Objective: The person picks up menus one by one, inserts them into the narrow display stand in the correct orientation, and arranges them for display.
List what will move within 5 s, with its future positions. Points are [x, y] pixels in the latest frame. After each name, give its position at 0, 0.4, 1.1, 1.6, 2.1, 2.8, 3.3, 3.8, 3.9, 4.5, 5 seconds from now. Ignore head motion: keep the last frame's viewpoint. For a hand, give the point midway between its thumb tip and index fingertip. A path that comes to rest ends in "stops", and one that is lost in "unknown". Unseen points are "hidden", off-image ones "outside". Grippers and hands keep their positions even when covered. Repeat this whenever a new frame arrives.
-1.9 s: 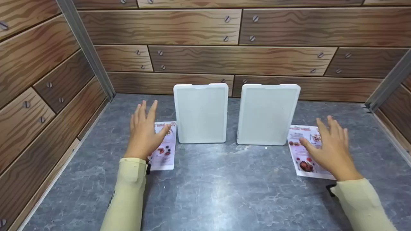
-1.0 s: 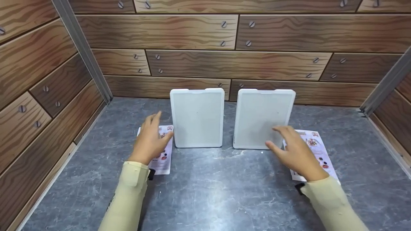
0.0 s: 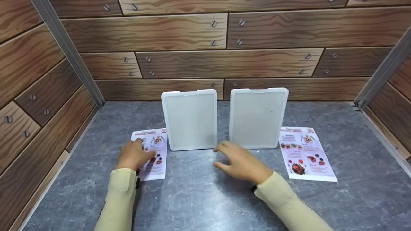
printed restaurant menu sheet: [151, 153] [150, 154] [149, 153] [147, 154] [146, 150] [141, 137] [135, 118] [157, 112] [165, 114] [198, 131] [208, 144]
left hand: [156, 149] [152, 153] [149, 155] [142, 156] [138, 152] [132, 138] [128, 126] [151, 115] [157, 115] [188, 127] [201, 134]
right hand: [219, 159] [217, 164] [218, 164] [219, 163] [220, 162] [221, 160] [218, 154] [222, 139] [224, 136] [231, 133] [236, 138]

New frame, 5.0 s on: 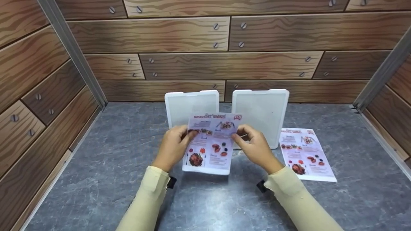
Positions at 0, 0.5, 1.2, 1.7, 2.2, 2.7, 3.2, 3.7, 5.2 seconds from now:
printed restaurant menu sheet: [211, 143] [218, 133] [217, 140] [217, 139] [222, 138] [223, 136] [223, 137] [225, 136] [217, 122]
left hand: [204, 134] [206, 136] [205, 139] [206, 140] [189, 127] [175, 128] [179, 132] [180, 132] [200, 126]
right hand: [237, 138] [242, 137] [243, 138] [242, 136] [245, 135] [246, 135] [246, 134] [248, 133] [242, 122]

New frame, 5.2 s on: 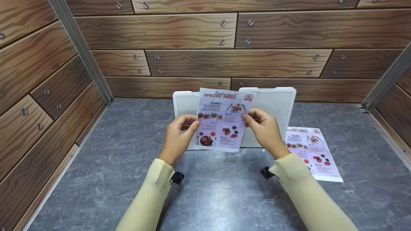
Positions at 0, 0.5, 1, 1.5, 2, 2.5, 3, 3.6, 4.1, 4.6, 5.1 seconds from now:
printed restaurant menu sheet: [222, 120] [217, 116] [213, 113] [211, 100] [210, 91] [210, 83] [211, 76] [212, 55] [211, 56] stops
left hand: [205, 123] [203, 123] [199, 115] [194, 103] [192, 97] [194, 95] [194, 90] [195, 92] [192, 86] stops
right hand: [247, 120] [242, 114] [240, 109] [239, 102] [238, 90] [238, 85] [239, 80] [239, 59] [237, 54] [235, 56] [234, 57]

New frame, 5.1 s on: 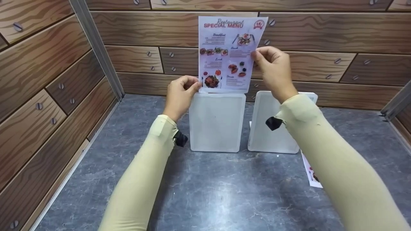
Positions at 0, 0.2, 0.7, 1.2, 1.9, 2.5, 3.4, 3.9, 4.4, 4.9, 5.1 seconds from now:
printed restaurant menu sheet: [228, 56] [229, 57] [225, 54] [226, 52] [225, 57] [221, 62] [219, 75] [218, 83] [218, 85] [218, 92] [218, 94]
left hand: [207, 88] [206, 87] [204, 88] [204, 91] [202, 94] [201, 81] [202, 82] [201, 88] [202, 87] [202, 90] [202, 91]
right hand: [255, 59] [255, 60] [252, 60] [253, 61] [252, 64] [249, 69] [248, 78] [247, 84] stops

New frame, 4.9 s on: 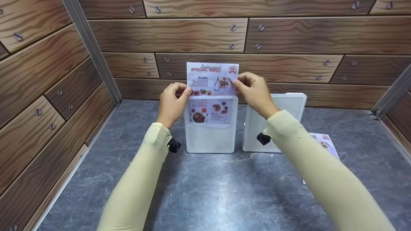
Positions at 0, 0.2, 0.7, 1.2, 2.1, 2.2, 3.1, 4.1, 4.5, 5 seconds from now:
printed restaurant menu sheet: [211, 95] [212, 97] [211, 101] [211, 104] [210, 113] [211, 114] [211, 118] [211, 121] [212, 123] [212, 124]
left hand: [196, 93] [197, 95] [196, 93] [194, 92] [195, 97] [195, 95] [195, 96] [195, 97] [198, 99] [199, 102]
right hand: [238, 87] [239, 87] [238, 88] [238, 89] [238, 88] [238, 89] [237, 93] [238, 97] [238, 99] [239, 101]

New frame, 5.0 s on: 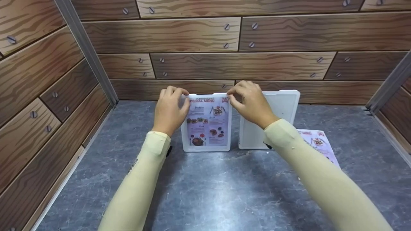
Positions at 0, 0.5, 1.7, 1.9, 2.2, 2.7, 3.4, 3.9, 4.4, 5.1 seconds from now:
printed restaurant menu sheet: [207, 123] [207, 123] [206, 122] [206, 123] [206, 122] [199, 120] stops
white plastic display stand: [206, 123] [206, 123] [205, 123] [205, 123] [205, 123] [198, 121] stops
printed restaurant menu sheet: [320, 146] [320, 146] [320, 146] [320, 146] [320, 146] [320, 146] [320, 146] [320, 146] [330, 155] [333, 163]
left hand: [194, 101] [196, 100] [188, 117] [190, 121] [191, 123] [184, 122] [184, 114] [216, 128] [232, 137] [235, 138]
right hand: [234, 99] [247, 97] [299, 118] [303, 120] [306, 121] [312, 126] [310, 134] [304, 143] [302, 150] [302, 159]

